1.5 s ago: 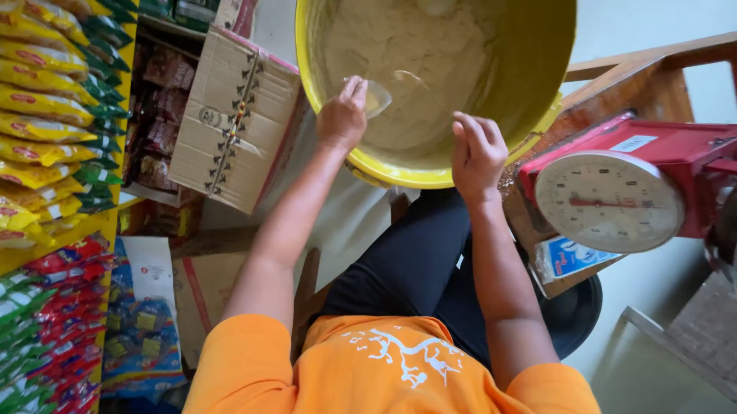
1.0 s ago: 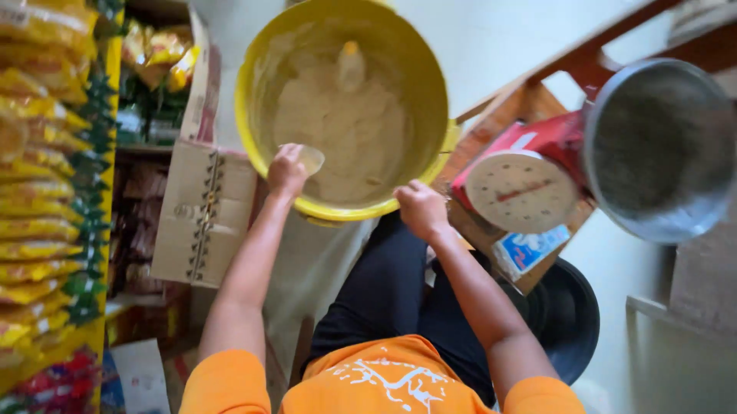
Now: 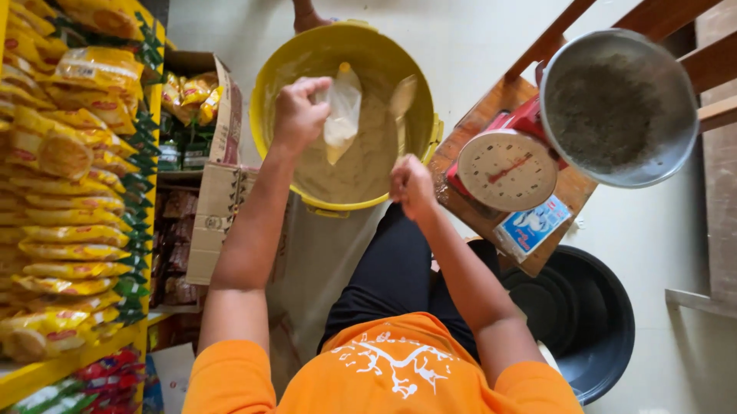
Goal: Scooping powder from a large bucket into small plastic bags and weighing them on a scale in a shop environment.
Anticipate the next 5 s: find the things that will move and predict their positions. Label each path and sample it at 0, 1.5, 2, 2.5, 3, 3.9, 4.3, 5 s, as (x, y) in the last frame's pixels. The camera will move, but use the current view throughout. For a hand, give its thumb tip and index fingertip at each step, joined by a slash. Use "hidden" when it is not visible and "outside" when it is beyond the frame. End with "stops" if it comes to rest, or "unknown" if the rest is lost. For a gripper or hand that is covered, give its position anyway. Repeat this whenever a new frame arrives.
clear plastic bag of powder: (341, 121) hidden hidden hidden (614, 132) (623, 135) (619, 134) (610, 127)
gold spoon: (401, 120) (457, 93) (554, 118) (605, 100) (644, 86) (699, 107) (679, 119) (636, 115)
right hand: (404, 155)/(394, 173) (433, 128)/(434, 126) (582, 90)/(536, 114) (638, 112)/(642, 116) (606, 107)/(617, 92) (673, 121)/(638, 139) (644, 125)/(636, 135) (602, 134)/(596, 145)

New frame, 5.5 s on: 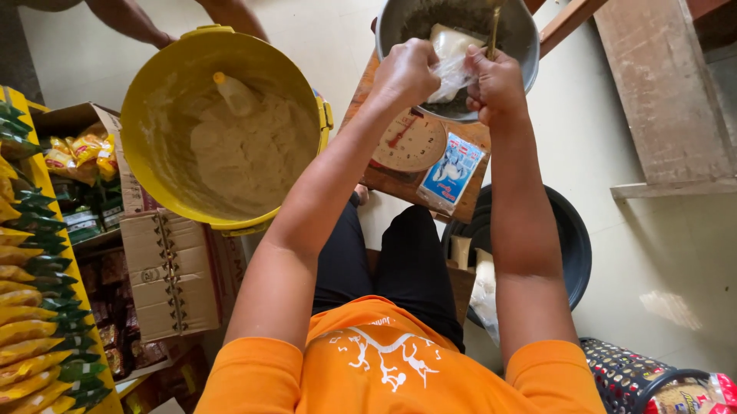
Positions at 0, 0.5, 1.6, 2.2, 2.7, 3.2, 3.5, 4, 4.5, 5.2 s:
gold spoon: (494, 30) (491, 35) (462, 41) (465, 44) (478, 50) (515, 39) (482, 34) (490, 31) (486, 52) (479, 44)
left hand: (431, 77)/(437, 65) (417, 75)/(441, 52) (428, 88)/(432, 81) (425, 99)/(437, 95) (426, 96)/(446, 95) (432, 87)/(448, 73) (416, 50)/(418, 53) (434, 46)/(438, 43) (444, 88)/(444, 95) (425, 92)/(440, 89)
right hand: (471, 46)/(472, 60) (461, 61)/(467, 64) (444, 73)/(460, 76) (450, 80)/(457, 72) (447, 88)/(466, 67) (490, 47)/(488, 53) (476, 60)/(471, 61) (479, 46)/(473, 49) (449, 88)/(472, 62) (454, 75)/(473, 49)

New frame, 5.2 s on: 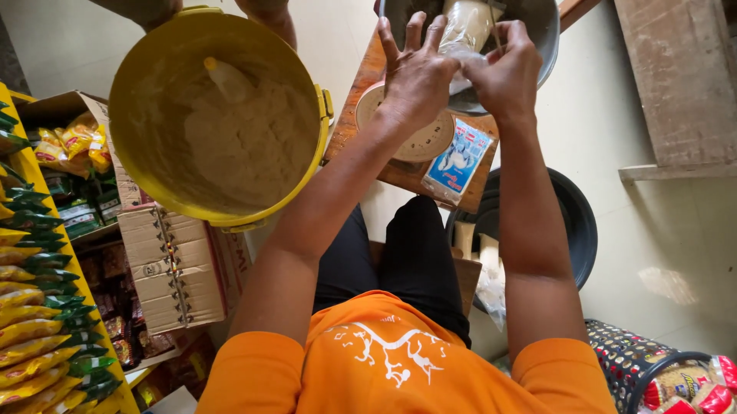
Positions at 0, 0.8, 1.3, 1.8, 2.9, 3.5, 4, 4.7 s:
clear plastic bag of powder: (468, 37) (466, 35) (468, 36) (467, 35) (450, 59) stops
gold spoon: (495, 28) (487, 23) (506, 24) (534, 29) (290, 123) (278, 148) (267, 156) (248, 169)
left hand: (434, 82)/(450, 78) (428, 93)/(456, 62) (437, 73)/(454, 67) (458, 95)/(464, 91) (183, 181)/(135, 182) (170, 192)/(162, 192) (175, 195)/(164, 195) (176, 197)/(161, 197)
right hand: (466, 63)/(488, 34) (457, 62)/(491, 27) (469, 69)/(509, 19) (491, 48)/(525, 30) (324, 134)/(318, 130) (285, 146)/(282, 142) (287, 197)/(295, 194) (271, 147)/(271, 155)

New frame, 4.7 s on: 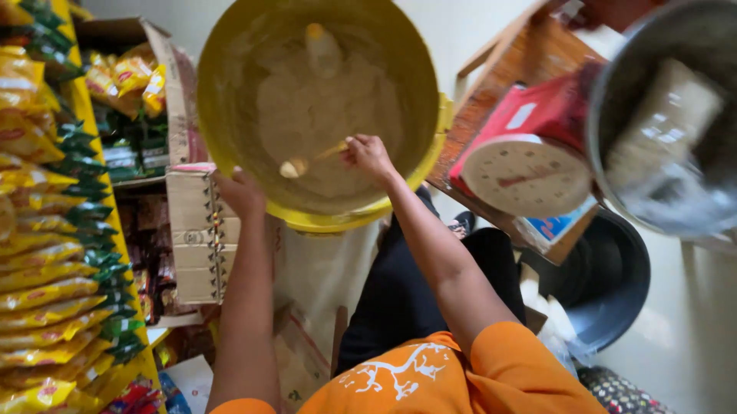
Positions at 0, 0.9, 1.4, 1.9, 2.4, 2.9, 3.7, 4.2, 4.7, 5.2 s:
clear plastic bag of powder: (666, 138) (666, 138) (666, 138) (675, 143) (665, 130) (667, 137) (663, 128) (649, 142) stops
gold spoon: (317, 158) (514, 153) (684, 226) (692, 215) (713, 213) (704, 253) (718, 254) outside (413, 143) (376, 145)
left hand: (234, 171)/(217, 167) (241, 164)/(216, 168) (314, 131)/(298, 114) (630, 181)/(633, 145) (633, 156)/(618, 155) (628, 157)/(661, 153) (637, 149)/(665, 127) (608, 151)/(628, 109) (245, 151)/(196, 138) (238, 160)/(207, 151)
right hand: (348, 139)/(345, 147) (599, 176)/(582, 182) outside outside outside (711, 287)/(720, 263) outside/(730, 286) outside (468, 143)/(457, 138) (351, 145)/(353, 135)

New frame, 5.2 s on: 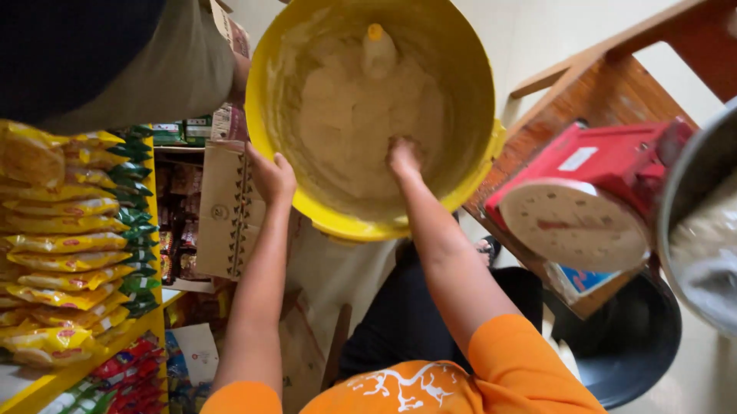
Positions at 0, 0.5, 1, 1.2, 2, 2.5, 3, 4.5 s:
gold spoon: (418, 173) (393, 164) (376, 158) (393, 157) (462, 181) (501, 212) outside (424, 145)
left hand: (276, 157)/(248, 143) (281, 163)/(253, 150) (280, 160)/(254, 145) (280, 158)/(254, 143) (278, 154)/(251, 138) (277, 154)/(254, 137) (272, 157)/(249, 136) (281, 147)/(249, 126)
right hand: (389, 157)/(393, 147) (366, 187)/(370, 186) (401, 136)/(394, 140) (434, 136)/(421, 135) (506, 179)/(492, 178) (585, 239)/(562, 232) outside (455, 137)/(444, 136)

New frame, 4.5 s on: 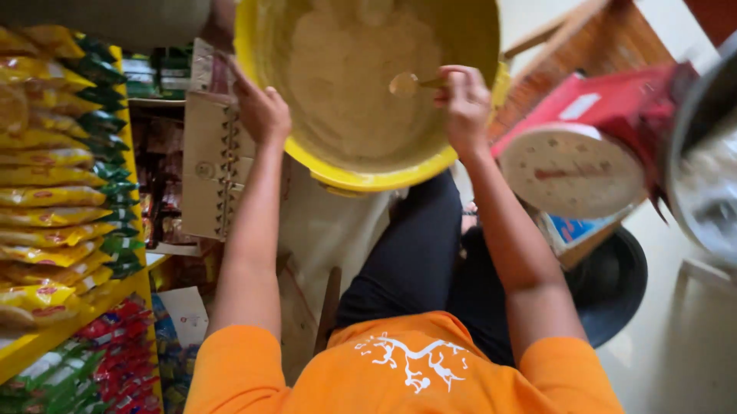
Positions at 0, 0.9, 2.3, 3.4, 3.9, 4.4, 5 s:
clear plastic bag of powder: (714, 184) (714, 184) (714, 184) outside outside outside outside
gold spoon: (424, 84) hidden (487, 122) outside outside outside outside
left hand: (267, 91)/(231, 64) (282, 94)/(244, 62) (316, 109)/(297, 83) (710, 175)/(733, 159) (728, 168)/(723, 173) (728, 162)/(721, 173) outside/(735, 167)
right hand: (456, 75)/(445, 75) (366, 139)/(364, 139) (546, 155)/(534, 141) outside outside outside outside

